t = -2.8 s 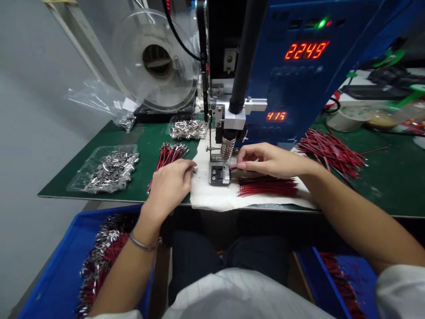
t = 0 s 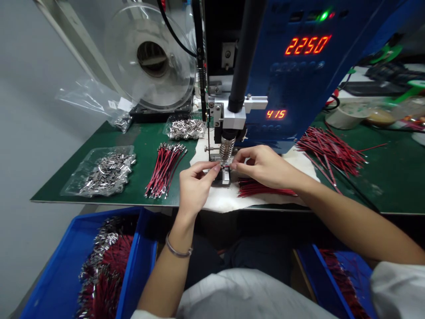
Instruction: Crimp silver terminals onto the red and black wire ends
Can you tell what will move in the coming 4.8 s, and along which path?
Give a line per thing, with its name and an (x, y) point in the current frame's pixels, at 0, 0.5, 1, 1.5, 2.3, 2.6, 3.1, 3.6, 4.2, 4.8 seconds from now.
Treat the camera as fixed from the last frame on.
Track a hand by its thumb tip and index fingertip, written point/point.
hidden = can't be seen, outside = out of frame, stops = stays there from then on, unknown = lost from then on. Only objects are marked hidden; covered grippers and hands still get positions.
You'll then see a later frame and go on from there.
left hand: (220, 166)/(220, 162) (219, 166)/(220, 162) (220, 166)/(219, 163) (220, 166)/(219, 164) (219, 167)/(219, 166) (220, 167)/(218, 167) (219, 167)/(218, 167) (219, 166)/(217, 167) (216, 162)/(217, 166) (211, 159)/(215, 173)

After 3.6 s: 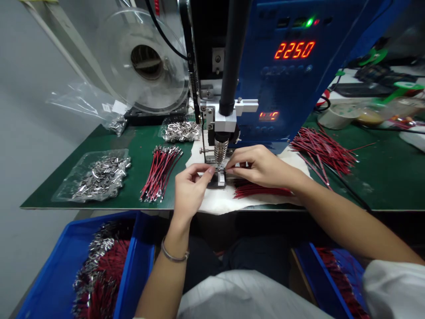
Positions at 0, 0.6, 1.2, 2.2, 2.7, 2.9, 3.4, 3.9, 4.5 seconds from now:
red and black wire pair: (232, 168) (232, 169) (233, 169) (233, 179) (177, 185) (155, 174) hidden hidden hidden
red and black wire pair: hidden hidden hidden hidden hidden hidden hidden (249, 179) (238, 171)
left hand: (215, 168)/(213, 169) (211, 165)/(213, 169) (206, 162)/(210, 176) (197, 176)/(200, 193) (179, 179)/(182, 178) (153, 163)/(151, 165) (116, 163)/(109, 162) (117, 179)/(113, 175) (144, 170)/(140, 166)
right hand: (230, 171)/(226, 174) (229, 171)/(225, 174) (229, 170)/(225, 174) (237, 182)/(229, 184) (237, 186)/(229, 181) (246, 181)/(241, 178) (246, 181)/(239, 182) (246, 182)/(241, 185) (238, 171)/(236, 175)

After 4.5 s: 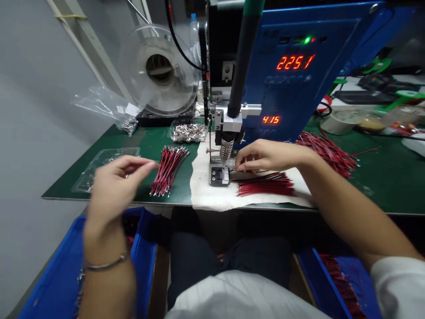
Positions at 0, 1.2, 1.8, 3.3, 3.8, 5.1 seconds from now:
small silver terminal: (158, 165) (221, 167) stops
left hand: (157, 165)/(153, 162) (219, 166)/(217, 166) stops
right hand: (242, 170)/(240, 173) (233, 170)/(229, 172) stops

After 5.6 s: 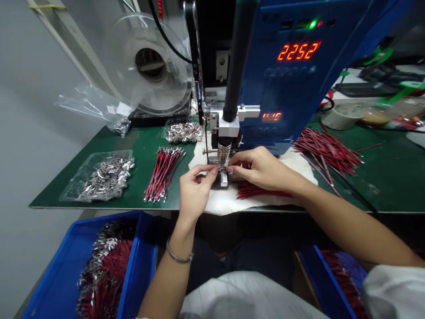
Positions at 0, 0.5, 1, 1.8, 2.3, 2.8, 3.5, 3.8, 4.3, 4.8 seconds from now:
red and black wire pair: (234, 167) (234, 169) (235, 169) (235, 169) (234, 169) (235, 170) (235, 170) (236, 177) (190, 189) (163, 173)
left hand: (219, 169)/(218, 168) (219, 170)/(218, 169) (219, 170)/(218, 170) (211, 163)/(212, 175) (211, 163)/(212, 175) (211, 163)/(212, 175) (209, 163)/(211, 175) (204, 181)/(209, 186) (192, 186)/(192, 181) (163, 158)/(157, 160)
right hand: (230, 168)/(226, 171) (230, 172)/(227, 174) (233, 173)/(226, 174) (232, 172)/(227, 175) (232, 172)/(228, 175) (232, 172)/(228, 175) (231, 172)/(228, 174) (235, 178)/(232, 181) (235, 187)/(229, 182) (246, 182)/(239, 183)

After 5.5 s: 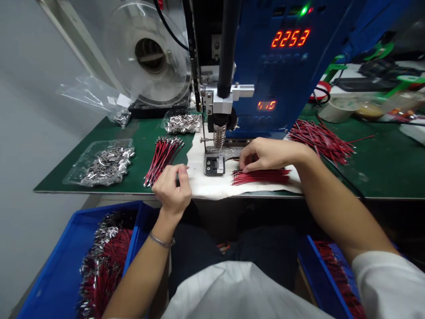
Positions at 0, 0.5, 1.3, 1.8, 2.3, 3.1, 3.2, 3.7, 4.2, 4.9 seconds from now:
red and black wire pair: hidden hidden hidden hidden (243, 165) (232, 156) (232, 156) stops
small silver terminal: hidden hidden hidden hidden hidden (193, 141) (200, 141) (208, 148) (216, 155) (217, 154)
left hand: (182, 168)/(187, 170) (185, 170)/(189, 172) (185, 169)/(188, 171) (132, 150)/(128, 145) (126, 154)/(119, 156) (192, 144)/(192, 141) (201, 144)/(199, 141) (209, 149)/(209, 147) (213, 153)/(212, 154) (215, 154)/(214, 154)
right hand: (245, 169)/(245, 172) (245, 170)/(241, 172) (244, 168)/(242, 170) (244, 168)/(239, 172) (242, 164)/(238, 166) (234, 154)/(231, 158) (232, 154)/(230, 158) (226, 156)/(226, 159) stops

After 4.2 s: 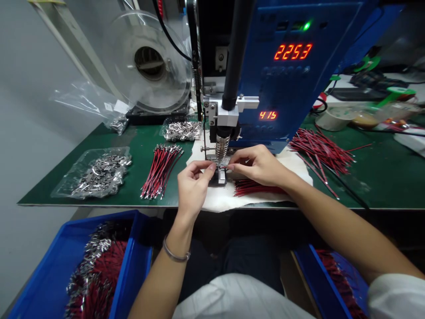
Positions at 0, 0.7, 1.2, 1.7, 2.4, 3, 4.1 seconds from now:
left hand: (216, 164)/(214, 164) (217, 165)/(216, 164) (217, 165)/(216, 164) (216, 166)/(216, 165) (216, 166)/(216, 165) (216, 166)/(216, 165) (208, 160)/(209, 165)

